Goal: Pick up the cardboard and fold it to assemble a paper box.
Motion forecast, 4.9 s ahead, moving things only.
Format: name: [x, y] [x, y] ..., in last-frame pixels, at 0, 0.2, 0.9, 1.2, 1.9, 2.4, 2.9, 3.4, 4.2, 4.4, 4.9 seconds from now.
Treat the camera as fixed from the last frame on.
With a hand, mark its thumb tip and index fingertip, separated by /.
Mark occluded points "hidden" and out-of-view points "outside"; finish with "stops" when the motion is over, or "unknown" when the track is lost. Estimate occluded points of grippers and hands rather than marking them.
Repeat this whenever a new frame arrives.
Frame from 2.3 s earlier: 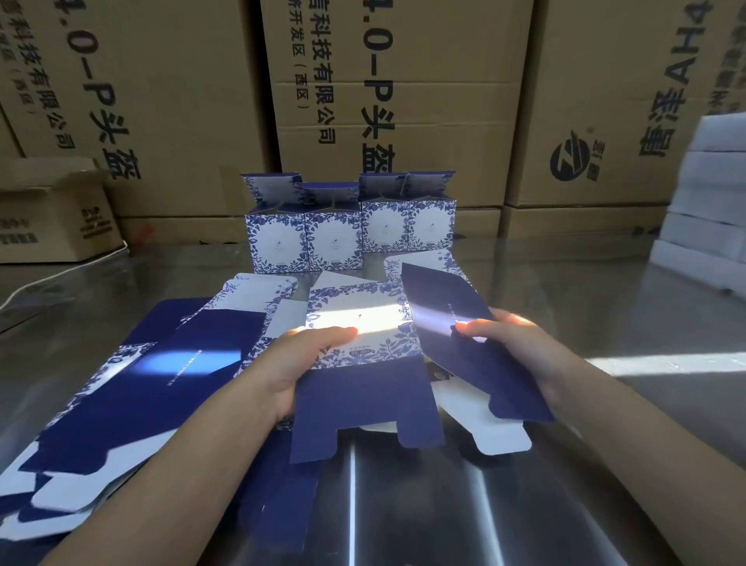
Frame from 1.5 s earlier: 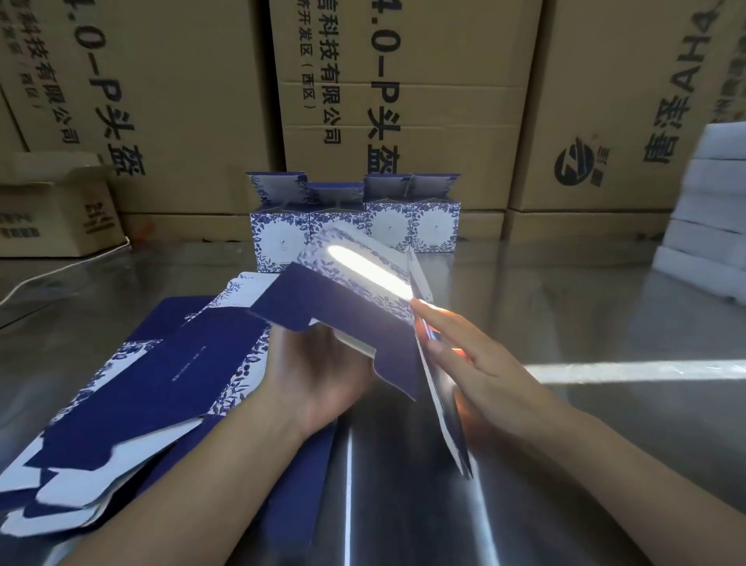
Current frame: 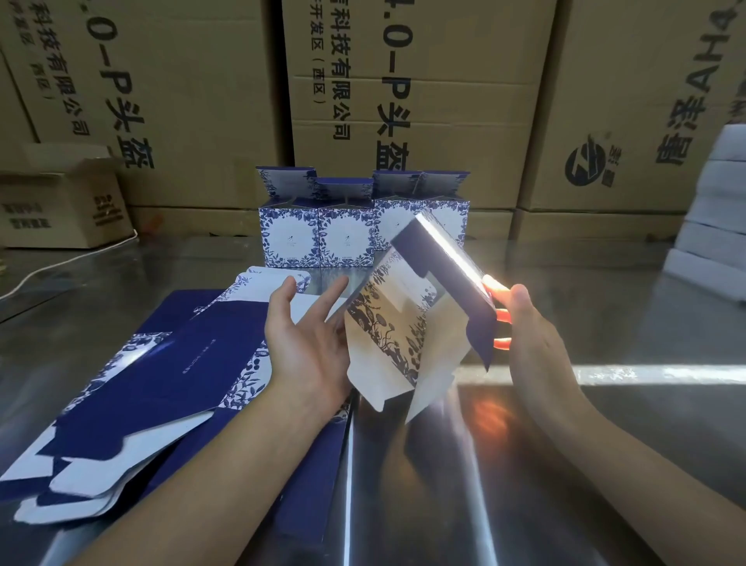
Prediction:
blue and white floral paper box: [417, 306] [416, 307] [424, 306] [435, 304] [419, 302] [436, 302] [423, 299] [430, 295] [445, 297] [430, 298] [426, 298]
left hand: [300, 276]/[356, 278] [316, 274]/[368, 278] [358, 275]/[404, 271] [372, 279]/[436, 290] [380, 283]/[431, 299] [412, 338]/[399, 269] [342, 301]/[351, 282] [341, 309]/[338, 279] [374, 273]/[439, 282] [345, 265]/[414, 274] [367, 278]/[430, 288]
right hand: [522, 285]/[475, 282] [493, 288]/[465, 287] [482, 303]/[453, 272] [476, 305]/[453, 272] [454, 294]/[430, 278] [459, 312]/[479, 274] [493, 307]/[490, 280] [518, 293]/[508, 284] [461, 353]/[440, 271] [471, 335]/[457, 264] [462, 358]/[432, 278]

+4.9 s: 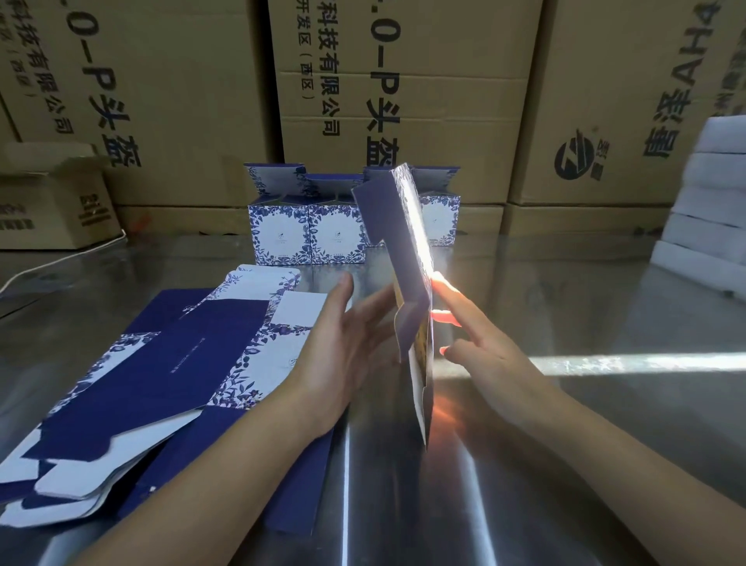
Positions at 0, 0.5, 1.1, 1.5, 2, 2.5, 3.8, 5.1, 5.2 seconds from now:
blue and white floral paper box: [414, 292] [422, 313] [429, 329] [434, 329] [435, 326] [431, 325] [430, 344] [433, 367] [432, 368]
left hand: [354, 273]/[418, 283] [335, 275]/[379, 296] [367, 278]/[384, 266] [371, 324]/[396, 261] [401, 333]/[386, 269] [368, 328]/[389, 286] [391, 323]/[396, 283] [426, 335]/[440, 305] [425, 333]/[441, 304]
right hand: [450, 351]/[420, 272] [473, 288]/[461, 268] [489, 275]/[462, 262] [493, 296]/[474, 263] [498, 305]/[481, 274] [490, 328]/[484, 275] [494, 326]/[472, 324] [448, 339]/[426, 307] [442, 335]/[426, 305]

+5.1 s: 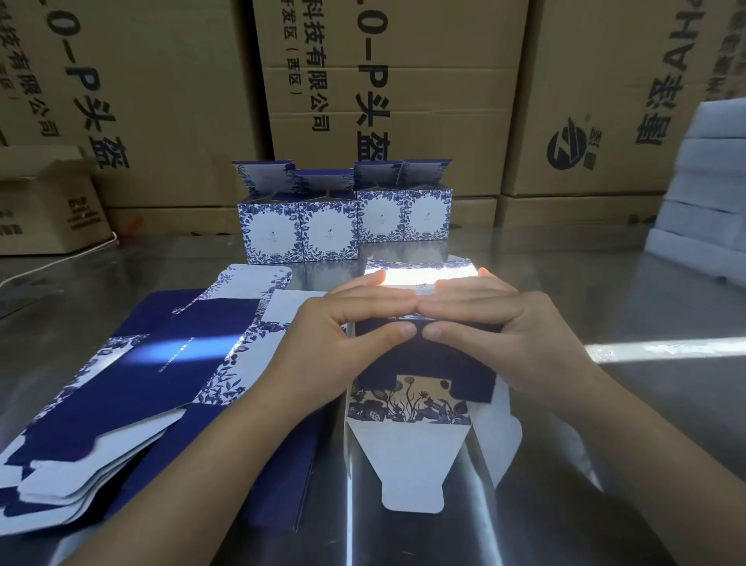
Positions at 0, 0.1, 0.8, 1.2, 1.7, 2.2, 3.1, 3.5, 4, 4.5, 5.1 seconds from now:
blue and white floral paper box: [420, 362] [419, 363] [414, 361] [411, 355] [408, 347] [408, 347] [408, 347] [406, 349] [401, 354] [375, 318] [396, 307]
left hand: [412, 329]/[426, 298] [411, 328]/[426, 298] [402, 325]/[419, 299] [389, 323]/[402, 299] [372, 318]/[385, 291] [375, 313]/[387, 291] [384, 312]/[396, 293] [401, 314]/[410, 299] [404, 314]/[415, 294] [324, 257]/[327, 244] [335, 284]/[341, 282]
right hand: [434, 333]/[412, 301] [427, 329]/[411, 300] [429, 335]/[420, 310] [447, 333]/[431, 309] [458, 323]/[443, 298] [460, 323]/[469, 314] [438, 320]/[435, 301] [436, 318]/[430, 306] [420, 314]/[410, 301] [483, 270]/[445, 253] [477, 274]/[452, 252]

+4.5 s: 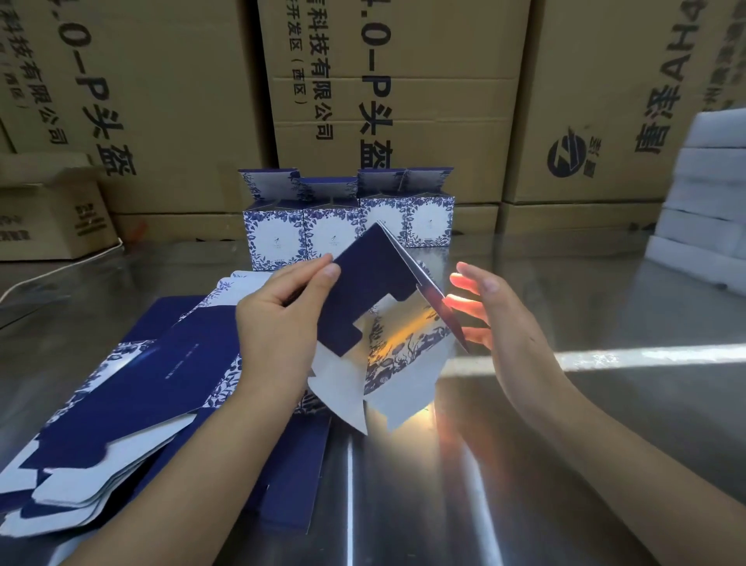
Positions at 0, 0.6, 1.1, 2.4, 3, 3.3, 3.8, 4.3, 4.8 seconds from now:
blue and white floral paper box: [382, 324] [402, 314] [398, 322] [403, 326] [403, 326] [412, 338] [413, 345] stops
left hand: [333, 264]/[336, 253] [342, 291]/[348, 289] [353, 318]/[355, 305] [381, 315]/[377, 282] [396, 319]/[376, 293] [403, 322]/[395, 284] [405, 327]/[391, 299] [406, 331]/[406, 305] [406, 332]/[407, 303]
right hand: [488, 279]/[450, 261] [481, 282]/[457, 260] [441, 311]/[446, 268] [450, 322]/[437, 315] [446, 319]/[432, 293] [449, 315]/[447, 286] [445, 324]/[443, 306] [458, 326]/[463, 316] [459, 323]/[460, 314]

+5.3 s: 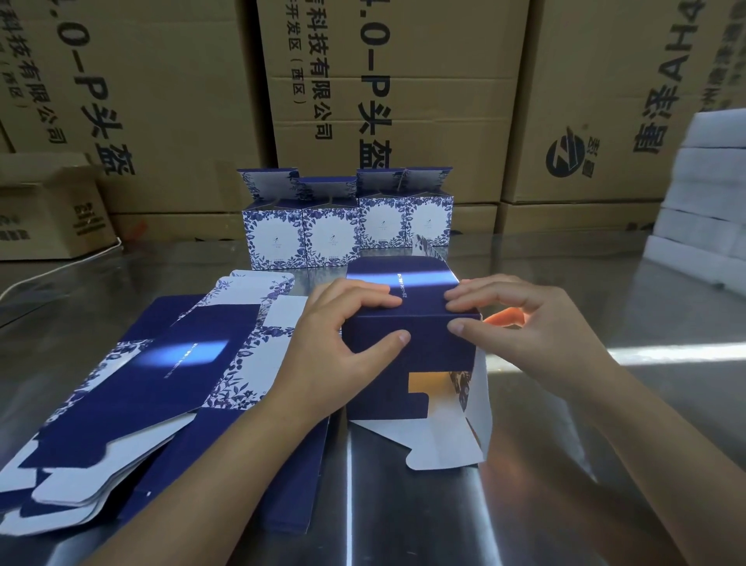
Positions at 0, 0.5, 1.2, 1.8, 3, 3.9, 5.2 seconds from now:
left hand: [406, 332]/[405, 302] [407, 332]/[407, 302] [409, 331]/[410, 300] [409, 336]/[410, 302] [414, 338]/[417, 302] [402, 340]/[417, 303] [389, 333]/[407, 297]
right hand: [449, 325]/[448, 308] [448, 319]/[448, 308] [443, 322]/[445, 309] [446, 321]/[444, 310] [435, 326]/[431, 306] [434, 324]/[431, 312] [416, 323]/[411, 308]

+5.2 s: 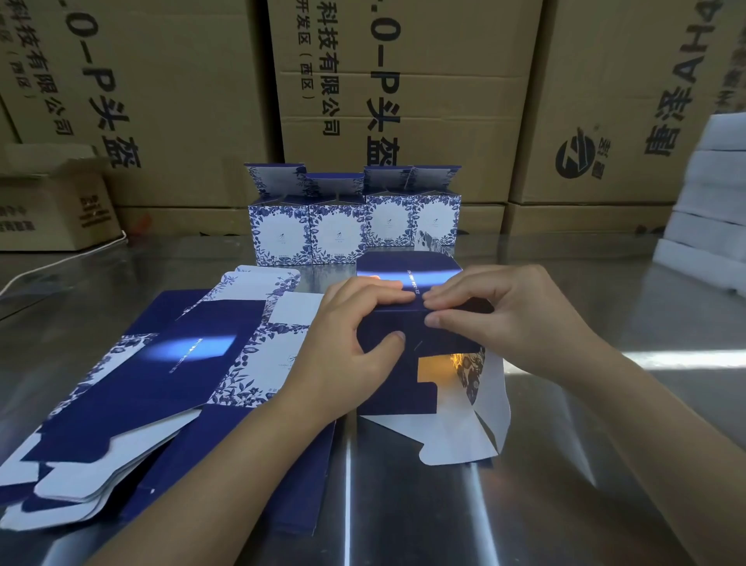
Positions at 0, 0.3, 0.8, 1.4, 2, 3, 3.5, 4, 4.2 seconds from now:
left hand: [399, 333]/[418, 296] [399, 334]/[417, 299] [425, 360]/[415, 293] [429, 363]/[423, 299] [425, 356]/[422, 300] [410, 314]/[415, 291] [405, 313]/[423, 292] [404, 312]/[423, 296] [397, 316]/[407, 294]
right hand: [427, 322]/[422, 307] [431, 317]/[423, 306] [426, 323]/[420, 307] [419, 318]/[416, 308] [425, 313]/[423, 308] [476, 263]/[431, 297] stops

